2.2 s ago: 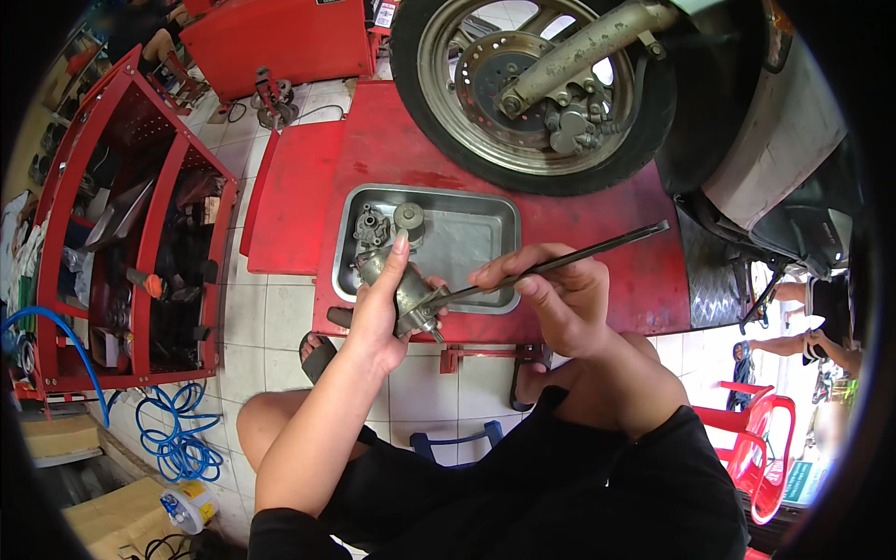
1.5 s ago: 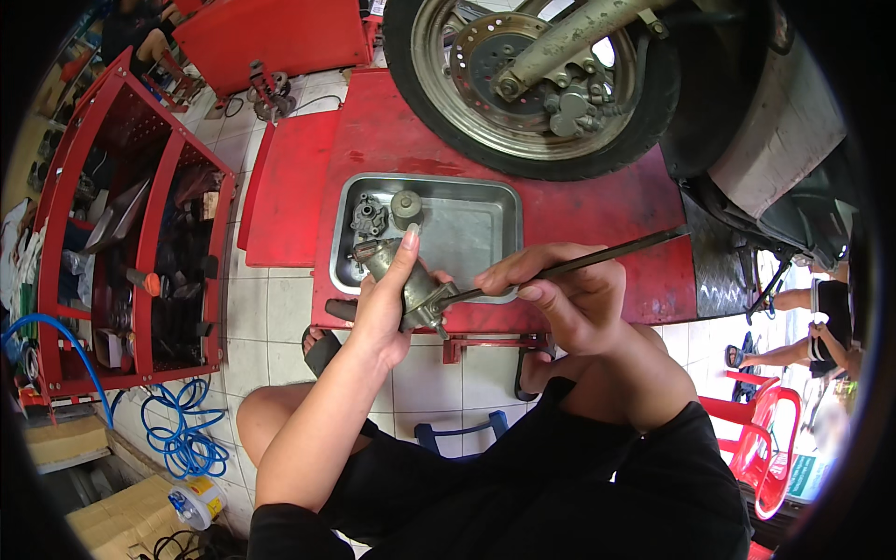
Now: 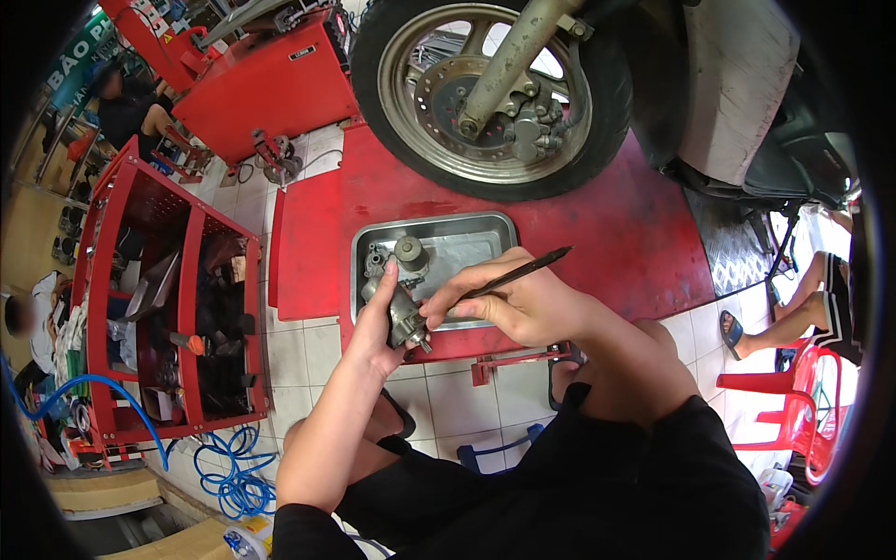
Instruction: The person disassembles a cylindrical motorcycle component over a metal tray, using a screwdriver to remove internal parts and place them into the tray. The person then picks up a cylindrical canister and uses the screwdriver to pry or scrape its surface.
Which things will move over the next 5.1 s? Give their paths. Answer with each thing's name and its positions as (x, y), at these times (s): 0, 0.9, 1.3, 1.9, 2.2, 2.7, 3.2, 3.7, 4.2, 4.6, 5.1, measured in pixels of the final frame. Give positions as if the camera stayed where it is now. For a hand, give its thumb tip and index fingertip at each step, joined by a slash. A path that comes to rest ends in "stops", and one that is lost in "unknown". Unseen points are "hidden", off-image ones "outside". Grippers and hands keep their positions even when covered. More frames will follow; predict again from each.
grey cylindrical starter motor: (400, 311) (369, 308) (371, 309) (385, 315) (392, 319) (385, 320) (381, 319) (390, 320) (403, 326) (408, 328) (410, 331)
long black screwdriver shaft: (501, 280) (513, 275) (515, 280) (488, 252) (486, 246) (486, 252) (495, 238) (492, 257) (448, 342) (441, 351) (459, 354)
left hand: (385, 260)/(416, 287) (333, 256)/(371, 283) (334, 254)/(373, 281) (361, 266)/(394, 291) (368, 267)/(398, 291) (360, 271)/(391, 298) (356, 270)/(388, 297) (364, 270)/(395, 294) (385, 279)/(409, 294) (388, 279)/(413, 299) (386, 285)/(418, 306)
right hand: (456, 307)/(439, 308) (514, 288)/(513, 281) (515, 288)/(515, 284) (488, 290)/(484, 279) (464, 303)/(454, 299) (452, 262)/(443, 270) (456, 264)/(446, 270) (447, 311)/(453, 293) (437, 360)/(437, 334) (443, 357)/(440, 335) (446, 353)/(438, 335)

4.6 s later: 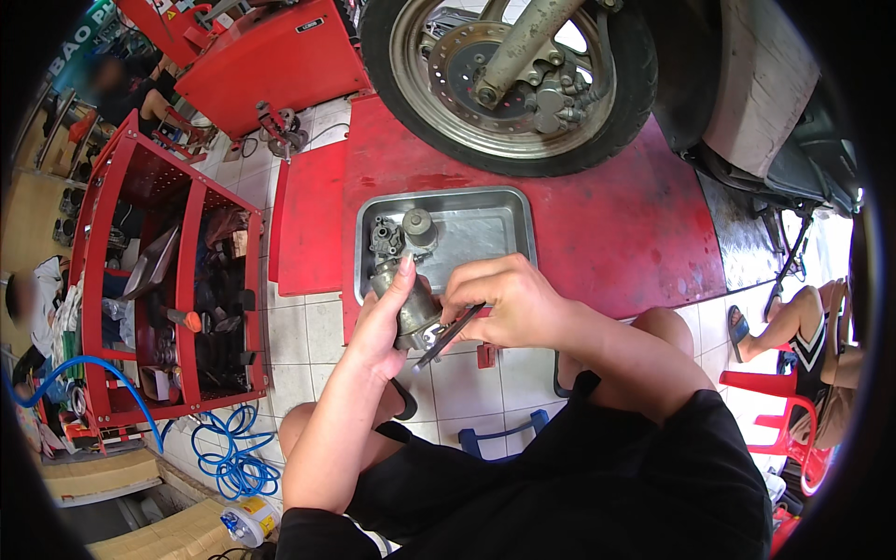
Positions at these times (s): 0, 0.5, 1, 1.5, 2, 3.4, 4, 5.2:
long black screwdriver shaft: (451, 332) (471, 335) (473, 342) (483, 349) (474, 344) (487, 348) stops
left hand: (397, 254)/(422, 275) (393, 259)/(427, 283) (407, 255)/(437, 282) (412, 255)/(443, 284) stops

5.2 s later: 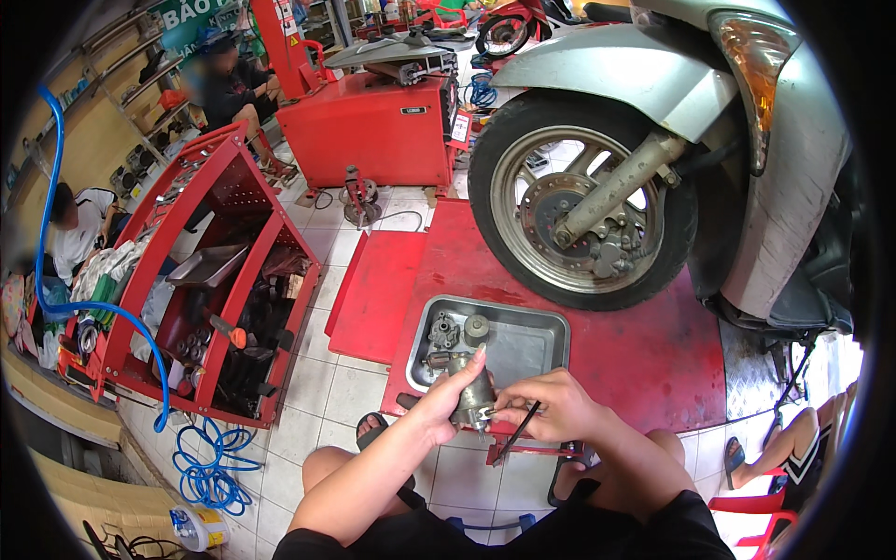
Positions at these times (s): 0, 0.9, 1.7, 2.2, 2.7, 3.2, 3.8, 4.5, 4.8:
grey cylindrical starter motor: (473, 391) (465, 385) (462, 387) (462, 387) (463, 389) (464, 391) (466, 393) (453, 384) (449, 377)
long black screwdriver shaft: (517, 433) (550, 361) (582, 360) (579, 364) (578, 378) (578, 380) (584, 383) (558, 343) (528, 376)
left hand: (472, 350)/(489, 377) (458, 338)/(473, 370) (460, 340)/(473, 373) (461, 340)/(472, 373) (463, 342)/(473, 375) (464, 345)/(473, 376) (467, 346)/(476, 377) (447, 334)/(462, 367) (435, 326)/(454, 360)
right hand: (496, 423)/(502, 405) (546, 377)/(534, 379) (565, 369)/(543, 371) (553, 378)/(538, 376) (538, 393)/(529, 389) (527, 395)/(525, 389) (520, 407)/(518, 398) (548, 349)/(541, 353) (541, 387)/(539, 382)

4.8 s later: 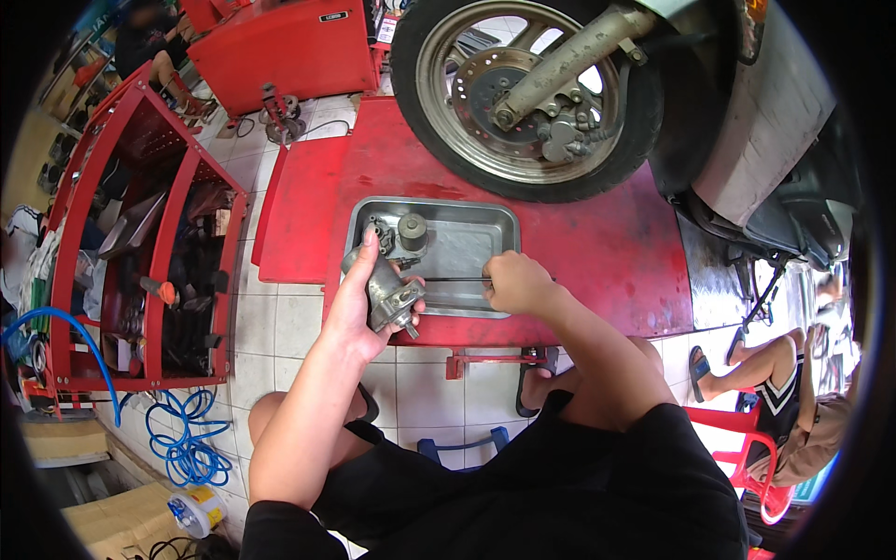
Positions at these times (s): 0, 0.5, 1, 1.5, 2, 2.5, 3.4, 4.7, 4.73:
grey cylindrical starter motor: (386, 288) (378, 285) (376, 266) (425, 285) (416, 285) (415, 284) (417, 286) (427, 294) (427, 294)
long black screwdriver shaft: (479, 279) (481, 283) (509, 224) (486, 238) (474, 266) (472, 285) (452, 281) stops
left hand: (362, 231)/(391, 269) (352, 231)/(387, 266) (340, 229)/(384, 240) (468, 329)/(436, 259) (457, 307)/(414, 249) (455, 308)/(409, 253) (456, 307)/(411, 251) (459, 315)/(422, 260) (459, 315)/(423, 260)
right hand: (494, 290)/(492, 285) (494, 293)/(492, 289) (501, 247)/(500, 241) (469, 296)/(465, 290) (454, 306)/(454, 296) (455, 309)/(450, 293) (454, 310)/(455, 292) (462, 321)/(463, 307) (462, 321)/(463, 307)

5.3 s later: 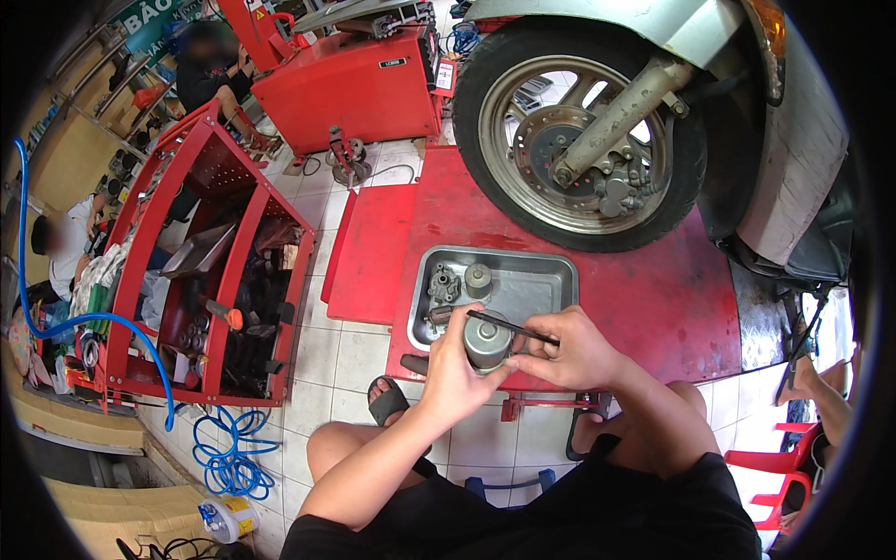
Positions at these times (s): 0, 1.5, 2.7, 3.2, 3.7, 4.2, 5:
grey cylindrical starter motor: (487, 340) (488, 338) (493, 341) (495, 344) (499, 344) (505, 341) (508, 344)
long black screwdriver shaft: (514, 328) (550, 271) (575, 306) (555, 316) (560, 321) (563, 312) (569, 321)
right hand: (517, 367)/(525, 354) (553, 296)/(537, 302) (548, 328)/(542, 320) (532, 346)/(528, 315) (534, 346)/(545, 319) (551, 327)/(550, 308) (558, 333)/(561, 316)

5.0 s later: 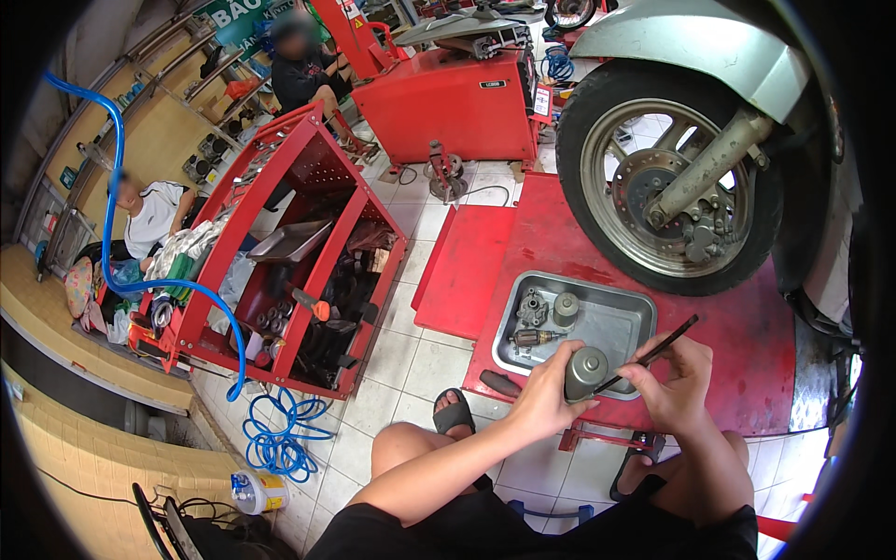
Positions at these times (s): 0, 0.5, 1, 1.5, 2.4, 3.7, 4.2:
grey cylindrical starter motor: (585, 372) (586, 372) (587, 372) (588, 374) (565, 370) (549, 343) (541, 336)
long black screwdriver shaft: (645, 357) (644, 350) (648, 356) (643, 362) (618, 339) (635, 336) (631, 357)
left hand: (595, 400)/(584, 345) (594, 399)/(583, 345) (597, 402)/(587, 347) (595, 405)/(587, 349) (585, 401)/(572, 346) (584, 377)/(564, 334) (575, 367)/(562, 330)
right hand: (634, 367)/(639, 351) (624, 363)/(629, 348) (614, 370)/(630, 352) (613, 380)/(618, 354) (608, 374)/(611, 355) (634, 342)/(631, 338) (632, 366)/(630, 362)

